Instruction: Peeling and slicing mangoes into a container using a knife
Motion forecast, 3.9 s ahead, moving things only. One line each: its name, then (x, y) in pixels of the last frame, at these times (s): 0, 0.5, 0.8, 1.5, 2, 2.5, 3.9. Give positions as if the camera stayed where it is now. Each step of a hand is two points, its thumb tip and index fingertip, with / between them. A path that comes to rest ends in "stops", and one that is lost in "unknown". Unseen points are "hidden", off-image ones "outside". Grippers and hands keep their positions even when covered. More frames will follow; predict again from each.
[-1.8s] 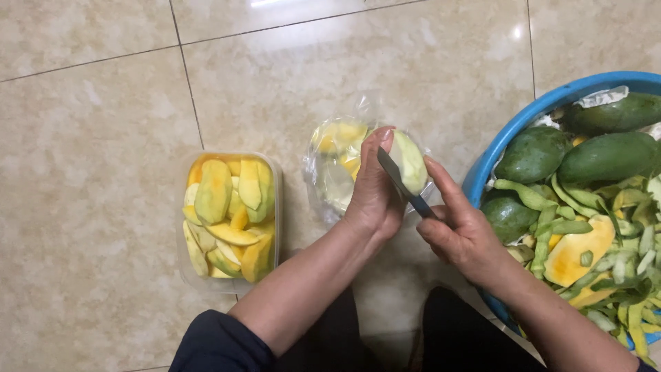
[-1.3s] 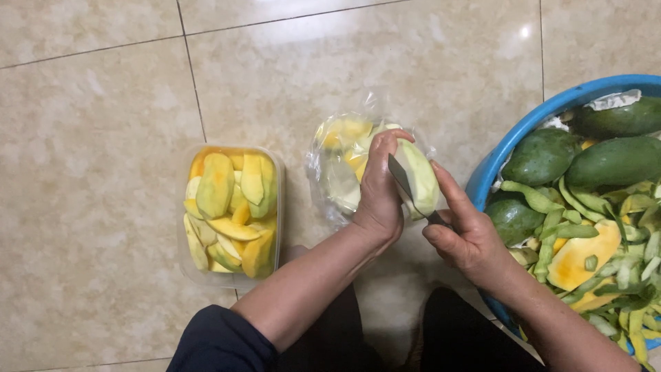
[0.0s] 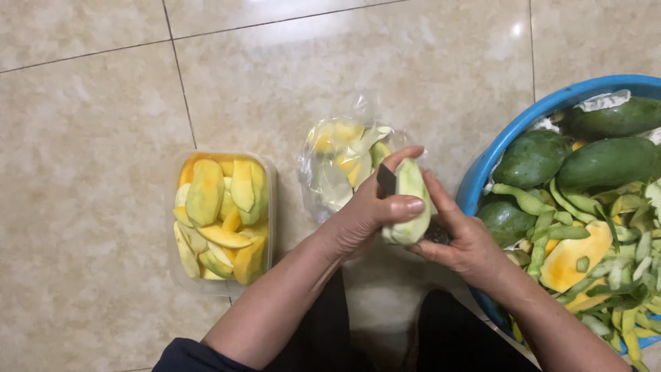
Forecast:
dark-bladed knife with wooden handle: (431, 227) (435, 225) (433, 222) (424, 225) (425, 224) (443, 216) (369, 119)
peeled pale mango: (407, 202) (410, 206) (400, 212) (387, 221) (375, 226) (365, 205) (309, 167)
rounded pale green mango slice: hidden hidden hidden (395, 219) (398, 218) (439, 178) (358, 163)
left hand: (415, 204)/(410, 146) (421, 206)/(418, 153) (408, 202)/(423, 165) (383, 204)/(399, 203) (378, 200)/(392, 198) (369, 202)/(362, 159) (298, 163)/(300, 122)
right hand: (406, 250)/(421, 170) (412, 247)/(427, 167) (408, 257)/(419, 175) (408, 243)/(406, 189) (406, 234)/(408, 186) (435, 206)/(433, 205) (340, 136)/(374, 78)

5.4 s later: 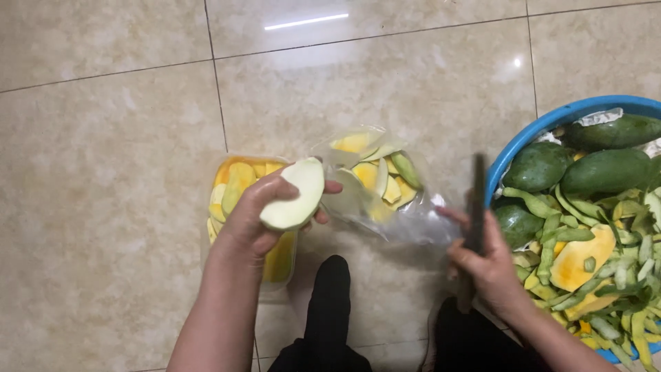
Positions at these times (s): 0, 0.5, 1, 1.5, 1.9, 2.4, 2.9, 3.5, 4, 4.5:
dark-bladed knife with wooden handle: (474, 232) (445, 265) (453, 236) (453, 228) (451, 220) (447, 217) (445, 212) (449, 213) (451, 223) (451, 215)
peeled pale mango: (294, 195) (379, 153) (416, 148) (421, 151) (427, 165) (422, 174) (421, 182) (422, 188) (421, 198) (416, 201)
left hand: (291, 195)/(317, 165) (365, 132)/(381, 98) (391, 116)/(412, 101) (398, 122)/(417, 102) (409, 132)/(430, 118) (399, 143)/(417, 130) (395, 148)/(410, 137) (397, 154)/(418, 142) (401, 160)/(426, 152) (400, 164)/(429, 165)
right hand: (450, 253)/(469, 186) (440, 292)/(447, 210) (440, 258)/(456, 187) (444, 246)/(456, 182) (441, 237)/(453, 173) (435, 234)/(447, 171) (431, 227)/(441, 177) (437, 231)/(443, 179) (434, 236)/(438, 167) (435, 228)/(441, 173)

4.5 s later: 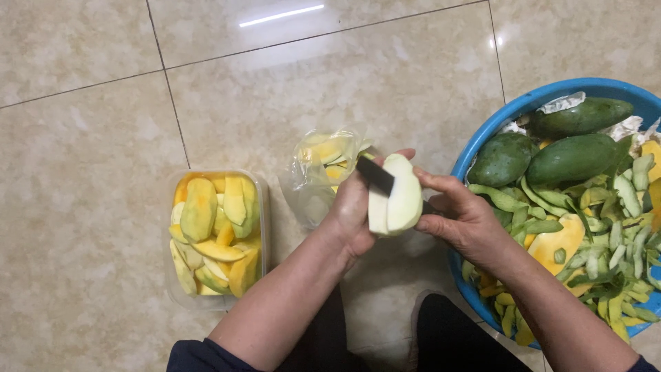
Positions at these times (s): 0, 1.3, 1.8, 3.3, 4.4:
dark-bladed knife with wooden handle: (426, 209) (428, 214) (426, 204) (420, 216) (436, 192)
peeled pale mango: (393, 195) (394, 210) (392, 214) (379, 205) (328, 194)
long pale mango slice: hidden (407, 210) (408, 210) (396, 204) (425, 149)
left hand: (374, 158)/(403, 156) (391, 218)/(404, 163) (390, 219)/(411, 188) (375, 211)/(385, 166) (315, 196)/(331, 158)
right hand: (411, 224)/(413, 166) (404, 232)/(405, 164) (398, 219)/(408, 169) (408, 241)/(404, 170) (431, 196)/(424, 177)

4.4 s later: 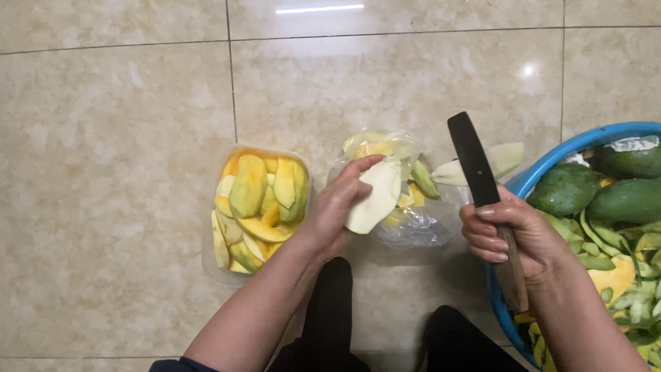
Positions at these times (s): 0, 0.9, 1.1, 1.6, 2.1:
dark-bladed knife with wooden handle: (490, 210) (460, 216) (436, 232) outside outside
peeled pale mango: (375, 194) (371, 179) (371, 178) (470, 204) outside
long pale mango slice: (485, 164) (444, 176) (401, 203) hidden hidden
left hand: (365, 195)/(382, 159) (354, 163)/(360, 156) (353, 163)/(357, 155) (467, 199)/(473, 169) (627, 226)/outside
right hand: (484, 213)/(477, 193) (443, 216)/(443, 195) (422, 232)/(417, 204) outside outside

